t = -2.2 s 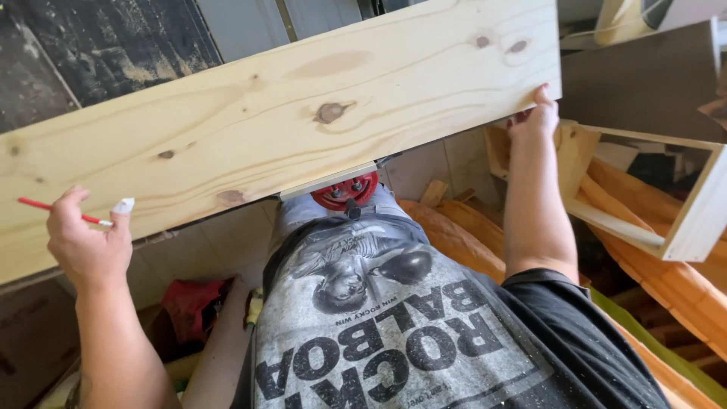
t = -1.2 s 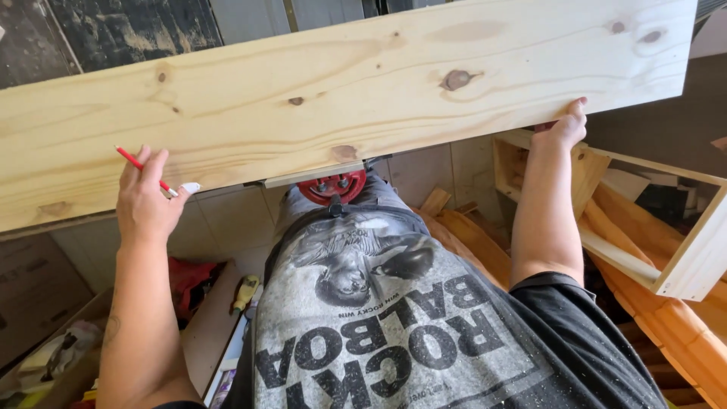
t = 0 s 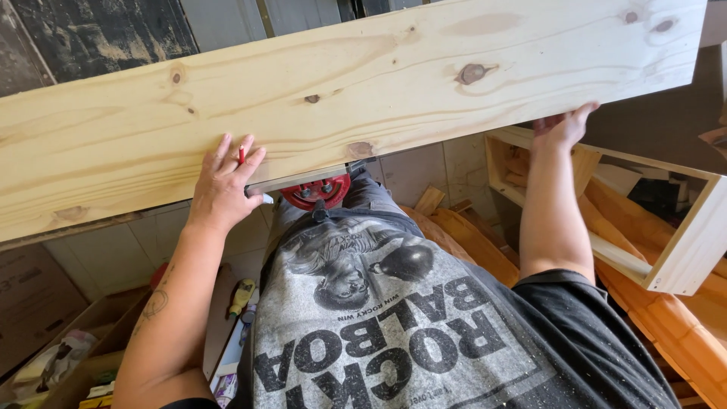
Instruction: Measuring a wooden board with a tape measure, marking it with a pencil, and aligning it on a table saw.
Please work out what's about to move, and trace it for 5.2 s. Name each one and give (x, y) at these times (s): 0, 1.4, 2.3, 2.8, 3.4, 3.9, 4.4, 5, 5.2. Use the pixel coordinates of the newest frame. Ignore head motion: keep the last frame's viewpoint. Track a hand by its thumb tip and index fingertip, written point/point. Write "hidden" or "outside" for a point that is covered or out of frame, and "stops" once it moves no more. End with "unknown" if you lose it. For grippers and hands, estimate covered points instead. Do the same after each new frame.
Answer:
wide pine board: (312, 105) (231, 121) (279, 112) (298, 105) (296, 109) (298, 101) (286, 108) (257, 108) (286, 104)
red pencil: (242, 158) (244, 157) (256, 141) (259, 141) (259, 148) (259, 140) (263, 140) (259, 132) (260, 131)
red miter gauge: (316, 190) (316, 190) (301, 191) (300, 192) (313, 191) (313, 191) (313, 191) (297, 191) (302, 190)
left hand: (260, 196)/(262, 152) (257, 192)/(263, 145) (257, 185)/(269, 135) (257, 186)/(274, 135) (262, 185)/(274, 132) (260, 184)/(272, 131) (259, 186)/(271, 135) (250, 179)/(268, 128) (250, 177)/(267, 128)
right hand: (590, 102)/(564, 101) (225, 157)/(226, 145) (304, 210)/(307, 179) (316, 238)/(303, 167) (440, 129)/(445, 138) (497, 111)/(499, 116) (490, 120)/(499, 126) (325, 196)/(303, 169) (323, 198)/(303, 168)

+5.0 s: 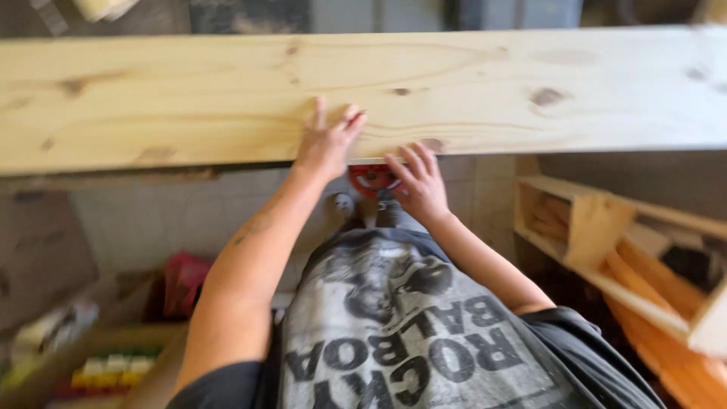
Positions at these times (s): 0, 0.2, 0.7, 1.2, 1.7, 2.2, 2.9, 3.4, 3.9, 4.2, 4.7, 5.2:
wide pine board: (358, 98) (384, 99) (389, 96) (395, 96) (395, 95) (399, 95) (397, 91) (395, 84) (390, 85) (389, 82) (388, 81) (319, 78)
red pencil: (353, 119) (355, 118) (353, 119) (352, 119) (348, 119) (350, 119) (347, 118) (350, 110) (350, 108) (352, 106) (352, 103) (358, 99)
red miter gauge: (373, 178) (377, 179) (382, 177) (383, 175) (383, 175) (383, 175) (383, 175) (378, 169) (373, 174) (373, 171) (372, 170) (379, 165)
left hand: (333, 160)/(362, 117) (335, 158)/(363, 116) (337, 159)/(362, 115) (343, 162)/(363, 114) (341, 158)/(363, 113) (343, 160)/(364, 116) (338, 155)/(361, 112) (336, 147)/(362, 108) (334, 147)/(360, 106) (333, 145)/(359, 104) stops
right hand: (394, 189)/(387, 157) (390, 191)/(386, 157) (404, 170)/(415, 141) (488, 143)/(482, 130) (425, 162)/(437, 140) (432, 156)/(427, 159) (435, 146)/(428, 150) (393, 179)/(400, 134) (374, 181)/(384, 141) (375, 177)/(385, 141) (374, 178)/(387, 140) (383, 175)/(389, 136)

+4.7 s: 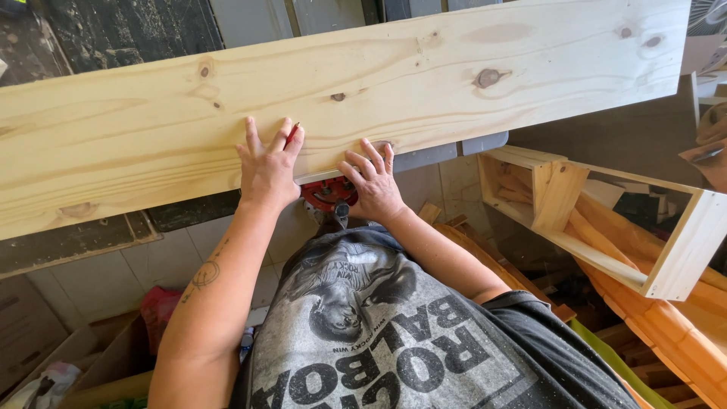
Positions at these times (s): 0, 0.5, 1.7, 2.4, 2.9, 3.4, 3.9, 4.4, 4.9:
wide pine board: (326, 105) (250, 114) (320, 98) (321, 94) (318, 97) (310, 110) (316, 105) (321, 100) (298, 108)
red pencil: (292, 134) (298, 129) (293, 120) (293, 116) (290, 114) stops
red miter gauge: (329, 193) (335, 188) (328, 179) (330, 176) (328, 176) (337, 174) (336, 171) stops
left hand: (281, 179)/(300, 131) (281, 183)/(302, 129) (280, 173)/(298, 124) (280, 168)/(298, 122) (290, 172)/(298, 116) (298, 174)/(297, 116) (292, 171)/(298, 116) (285, 169)/(297, 115) (300, 180)/(292, 109)
right hand: (333, 204)/(337, 165) (341, 199)/(338, 163) (325, 204)/(336, 148) (327, 203)/(336, 146) (327, 200)/(337, 146) (339, 195)/(373, 158) (349, 186)/(370, 154) (345, 184)/(368, 152) (356, 191)/(367, 150)

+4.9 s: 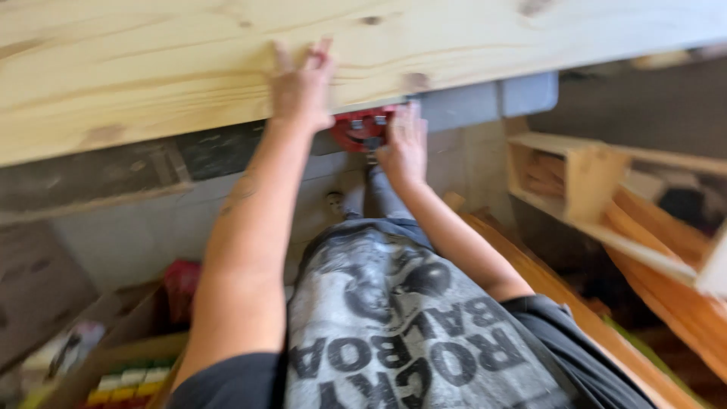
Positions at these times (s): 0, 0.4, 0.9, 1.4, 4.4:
wide pine board: (335, 45) (259, 46) (338, 10) outside (187, 46)
red pencil: (324, 51) (323, 30) (325, 18) (329, 1) hidden
red miter gauge: (362, 128) (368, 113) (366, 105) (367, 92) (327, 77)
left hand: (332, 125)/(330, 45) (313, 94)/(326, 44) (327, 94)/(330, 25) (322, 70)/(334, 10) unknown
right hand: (385, 150)/(400, 106) (365, 132)/(404, 90) (375, 128)/(404, 81) (373, 114)/(405, 70) (330, 74)/(334, 24)

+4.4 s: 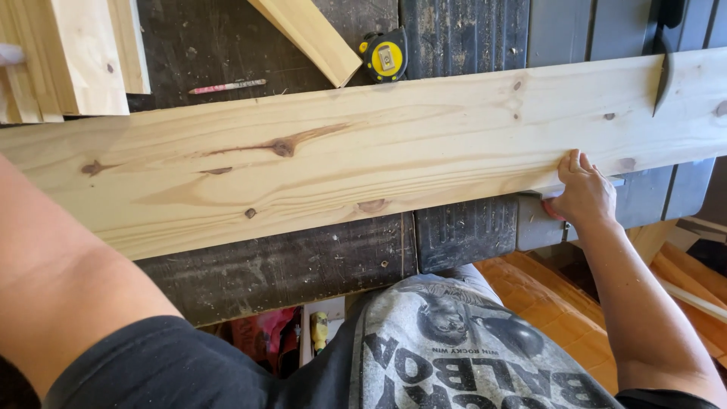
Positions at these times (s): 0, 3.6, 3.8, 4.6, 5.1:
wide pine board: (386, 145) (378, 140) (438, 142) (547, 125) (561, 130)
red pencil: hidden hidden hidden (537, 159) (557, 165)
red miter gauge: (557, 200) (546, 191) (547, 187) (583, 186) (570, 197)
right hand: (569, 202)/(565, 156) (548, 195)/(554, 148) (537, 196)/(560, 151) (538, 202)/(554, 157) (555, 214)/(597, 189)

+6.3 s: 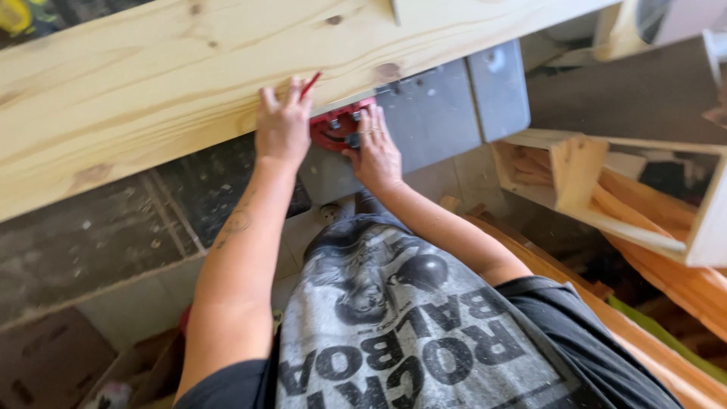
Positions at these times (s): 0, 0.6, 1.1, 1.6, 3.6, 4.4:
wide pine board: (278, 55) (252, 64) (291, 53) (295, 50) (217, 60) (243, 38)
red pencil: (309, 86) (314, 76) (306, 71) (304, 67) outside (244, 90)
red miter gauge: (341, 126) (346, 121) (340, 115) (337, 112) (331, 98) (352, 107)
narrow wooden strip: hidden hidden hidden hidden outside (42, 270)
left hand: (294, 111)/(307, 87) (295, 104)/(306, 74) (294, 101)/(306, 72) (285, 101)/(305, 71) (43, 42)/outside (280, 151)/(267, 94)
right hand: (342, 150)/(364, 110) (345, 141)/(368, 104) (342, 138)/(364, 101) (341, 134)/(361, 98) (306, 112)/(299, 79) (299, 110)/(292, 88)

